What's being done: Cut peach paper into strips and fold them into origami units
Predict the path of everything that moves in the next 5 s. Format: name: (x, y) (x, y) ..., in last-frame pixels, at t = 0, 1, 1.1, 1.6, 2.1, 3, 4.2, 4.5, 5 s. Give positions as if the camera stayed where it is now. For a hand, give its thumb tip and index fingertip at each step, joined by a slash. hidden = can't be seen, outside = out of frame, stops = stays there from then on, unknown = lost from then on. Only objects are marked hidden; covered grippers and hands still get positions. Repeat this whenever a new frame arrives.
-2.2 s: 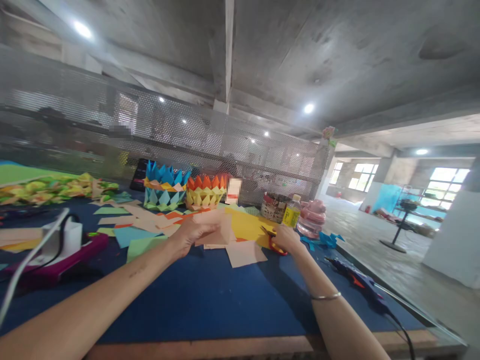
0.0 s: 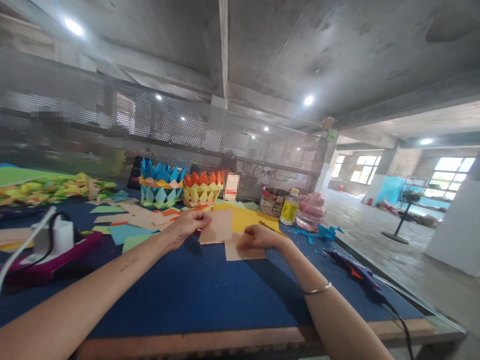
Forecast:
red-handled scissors: (273, 229) (273, 229) (273, 229) (273, 229) (273, 229) (273, 229) (272, 236) (275, 235) (242, 225)
peach paper square: (217, 227) (218, 223) (219, 224) (221, 223) (220, 223) (218, 227) (215, 216) (211, 212) (204, 202)
peach paper rectangle: (244, 248) (229, 223) (229, 224) (231, 223) (230, 223) (229, 225) (224, 213) (222, 208) (213, 199)
left hand: (216, 221)/(211, 221) (214, 218)/(207, 220) (215, 218)/(208, 220) (216, 220)/(212, 221) (216, 217)/(211, 222) (222, 226)/(216, 234) (217, 217)/(217, 217) (211, 214)/(212, 209) (204, 208)/(205, 203)
right hand: (241, 246)/(245, 241) (231, 221)/(234, 227) (231, 222)/(233, 229) (234, 220)/(240, 227) (232, 221)/(239, 227) (229, 224)/(235, 229) (276, 238)/(274, 237) (276, 237)/(277, 230) (237, 221)/(238, 220)

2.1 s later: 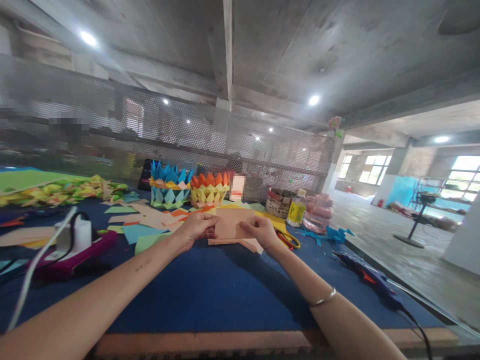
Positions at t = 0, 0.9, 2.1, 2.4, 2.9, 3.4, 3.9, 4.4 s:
red-handled scissors: (287, 239) (287, 239) (279, 237) (282, 237) (251, 225) (245, 230) stops
peach paper square: (227, 224) (225, 227) (222, 217) (219, 213) (211, 203) (211, 204) (215, 206) (215, 207)
peach paper rectangle: (238, 224) (237, 226) (232, 214) (229, 209) (221, 200) (220, 199) (225, 202) (225, 202)
left hand: (224, 218)/(219, 223) (229, 227)/(224, 235) (225, 218)/(224, 218) (219, 215)/(220, 210) (211, 209)/(213, 204) (214, 207)/(216, 204) (217, 211)/(220, 208) (218, 211)/(220, 207)
right hand: (240, 222)/(246, 228) (237, 225)/(242, 230) (283, 240)/(281, 238) (283, 239)/(284, 231) (245, 222)/(245, 221) (237, 223)/(241, 230) (236, 223)/(242, 234) (235, 224)/(242, 234)

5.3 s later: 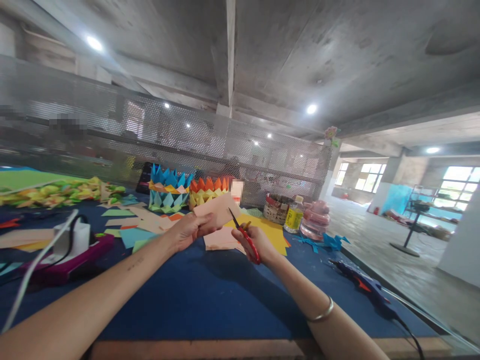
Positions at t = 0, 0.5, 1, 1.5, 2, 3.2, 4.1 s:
red-handled scissors: (246, 237) (247, 237) (246, 238) (247, 237) (247, 238) (248, 238) (262, 237)
peach paper square: (215, 212) (217, 216) (216, 216) (219, 219) stops
peach paper rectangle: (224, 209) (226, 212) (227, 213) (228, 216) (230, 217) (231, 221) (228, 220)
left hand: (215, 216)/(217, 213) (219, 220)/(220, 219) (220, 219)/(222, 215) (221, 222)/(223, 219) (224, 223)/(226, 222) (226, 228)/(228, 229) (223, 224)/(223, 222)
right hand: (232, 230)/(241, 242) (234, 230)/(239, 242) (233, 228)/(237, 239) (235, 229)/(239, 241) (235, 227)/(239, 237) (236, 226)/(242, 242) (265, 241)/(264, 235)

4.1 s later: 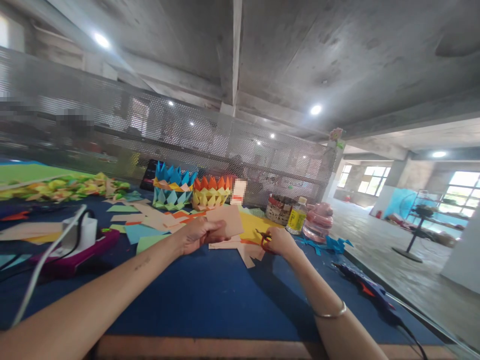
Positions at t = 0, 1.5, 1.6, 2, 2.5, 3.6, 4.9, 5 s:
red-handled scissors: (265, 238) (277, 248) (277, 248) (277, 248) (277, 248) (277, 248) (271, 250) (271, 250)
peach paper square: (226, 221) (233, 232) (230, 220) (216, 206) (225, 213) (228, 217) (212, 215) (210, 215)
peach paper rectangle: (232, 220) (239, 232) (236, 219) hidden hidden hidden hidden hidden
left hand: (227, 224)/(227, 221) (231, 230)/(236, 232) (229, 220)/(233, 221) (219, 208)/(218, 211) (226, 220)/(224, 221) (220, 215)/(219, 217) (219, 216)/(217, 211) (218, 216)/(217, 210)

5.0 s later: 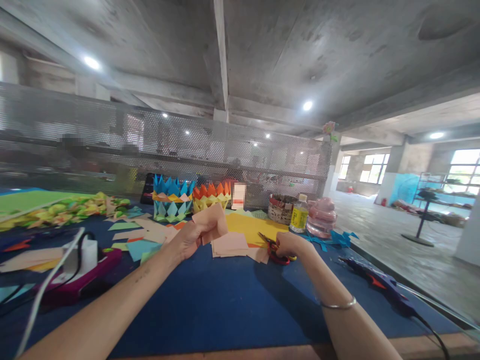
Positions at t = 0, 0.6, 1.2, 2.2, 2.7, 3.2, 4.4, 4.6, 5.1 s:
red-handled scissors: (275, 251) (252, 234) (247, 238) (244, 244) stops
right hand: (283, 255)/(279, 252) (243, 235)/(243, 226) (235, 230)/(240, 239) (231, 237)/(239, 245) stops

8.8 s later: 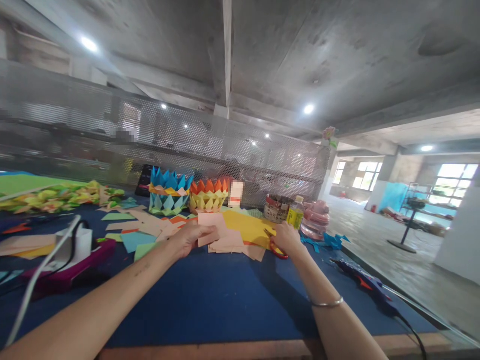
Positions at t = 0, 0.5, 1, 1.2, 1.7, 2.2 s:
peach paper square: (212, 228) (212, 227) (227, 238) stops
left hand: (220, 228)/(220, 223) (220, 225)/(217, 223) (223, 230)/(219, 229) (218, 225)/(213, 222) (207, 214)/(204, 217) (219, 259)/(218, 256)
right hand: (271, 233)/(271, 231) (244, 243)/(241, 244) (250, 228)/(248, 229) (243, 232)/(241, 233) (236, 237)/(234, 235) (243, 236)/(241, 238)

